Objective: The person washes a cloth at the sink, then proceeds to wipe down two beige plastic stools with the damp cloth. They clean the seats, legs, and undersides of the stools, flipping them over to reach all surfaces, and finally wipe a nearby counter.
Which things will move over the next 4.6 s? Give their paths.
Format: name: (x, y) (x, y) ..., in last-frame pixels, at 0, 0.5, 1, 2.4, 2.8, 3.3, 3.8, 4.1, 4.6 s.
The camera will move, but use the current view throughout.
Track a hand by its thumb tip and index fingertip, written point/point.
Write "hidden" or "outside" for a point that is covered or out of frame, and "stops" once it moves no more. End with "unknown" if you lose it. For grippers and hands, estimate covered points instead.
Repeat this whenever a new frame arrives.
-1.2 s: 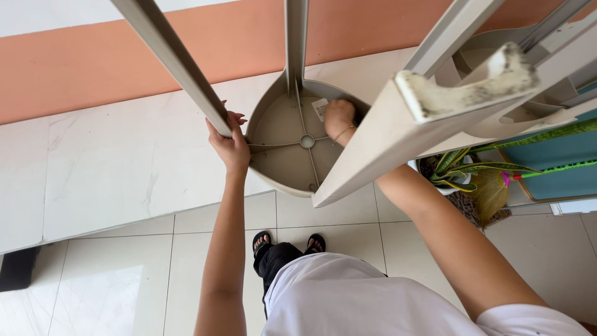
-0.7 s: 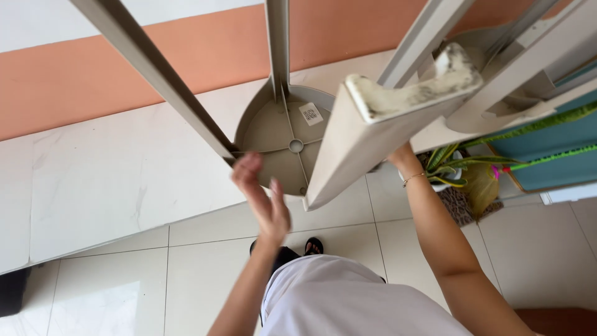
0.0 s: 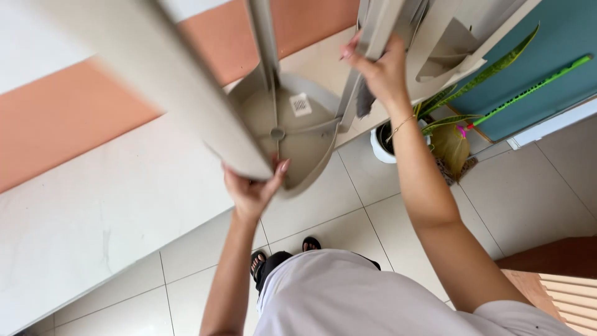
beige plastic stool: (278, 121) (324, 87) (316, 77) stops
gray cloth: (365, 99) (404, 97) (268, 199) (128, 158) outside outside outside outside outside
left hand: (284, 165)/(248, 148) (304, 105)/(267, 77) (269, 227)/(262, 217) outside outside outside outside outside outside
right hand: (343, 54)/(351, 52) (392, 51)/(413, 42) (276, 187)/(268, 184) (124, 169)/(124, 141) outside outside outside outside outside

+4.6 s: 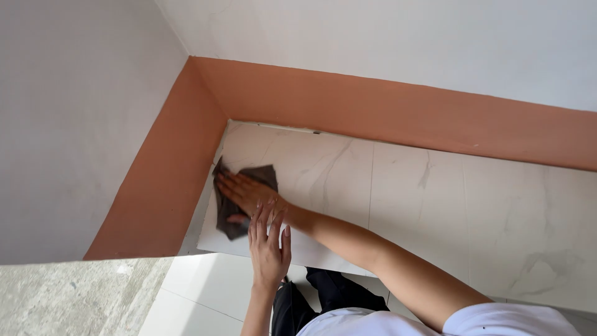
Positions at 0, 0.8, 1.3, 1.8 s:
gray cloth: (243, 199) outside outside outside
left hand: (284, 227)/(284, 208) (424, 326)/(430, 324) outside outside
right hand: (230, 222)/(222, 185) outside outside outside

